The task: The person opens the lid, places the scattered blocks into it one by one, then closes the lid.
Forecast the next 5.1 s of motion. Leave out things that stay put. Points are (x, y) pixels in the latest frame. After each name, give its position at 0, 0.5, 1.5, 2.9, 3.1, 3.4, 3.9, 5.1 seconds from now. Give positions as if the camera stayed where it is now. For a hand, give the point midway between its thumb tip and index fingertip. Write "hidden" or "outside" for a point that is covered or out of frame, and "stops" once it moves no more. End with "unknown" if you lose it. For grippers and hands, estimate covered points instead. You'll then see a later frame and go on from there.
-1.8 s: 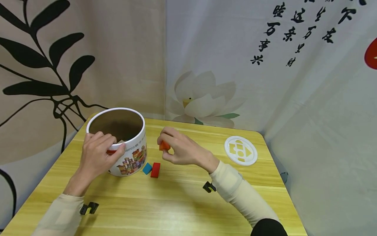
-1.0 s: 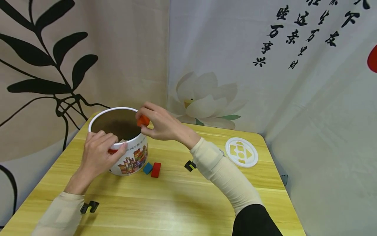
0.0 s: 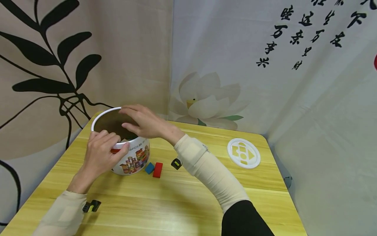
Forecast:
red rectangular block: (158, 170) (158, 170) (158, 170) (159, 175) (160, 176) (161, 178) (166, 171) (158, 135)
right hand: (119, 119) (125, 121) (156, 154) (157, 175) (158, 177) (160, 179) (163, 173) (155, 136)

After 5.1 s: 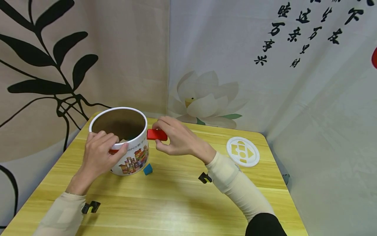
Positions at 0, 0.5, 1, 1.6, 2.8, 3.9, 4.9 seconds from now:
red rectangular block: (157, 134) (141, 121) (130, 116) hidden hidden hidden hidden
right hand: (153, 136) (137, 121) (126, 117) (117, 117) (142, 134) (149, 171) (148, 176)

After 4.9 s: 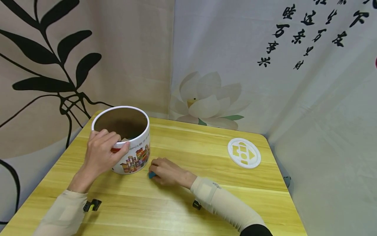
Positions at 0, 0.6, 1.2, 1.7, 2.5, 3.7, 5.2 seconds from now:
blue block: (152, 174) (159, 168) (162, 147) (150, 125) (125, 119) hidden hidden
right hand: (149, 176) (156, 170) (159, 150) (146, 128) (122, 122) (127, 119) (229, 158)

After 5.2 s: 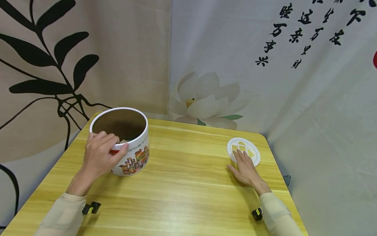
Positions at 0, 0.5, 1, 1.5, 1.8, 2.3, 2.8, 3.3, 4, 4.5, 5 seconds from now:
white shape-sorter lid: (243, 152) (243, 153) (243, 154) (236, 149) (222, 137) (199, 124) (171, 113) (141, 113) (117, 124) stops
left hand: (119, 148) (119, 148) (119, 148) (119, 148) (119, 148) (119, 148) (120, 145) (105, 129) (95, 122) (97, 126) unknown
right hand: (228, 158) (233, 163) (234, 165) (228, 160) (216, 151) (194, 139) (169, 129) (146, 130) (127, 139) (130, 129) (133, 121)

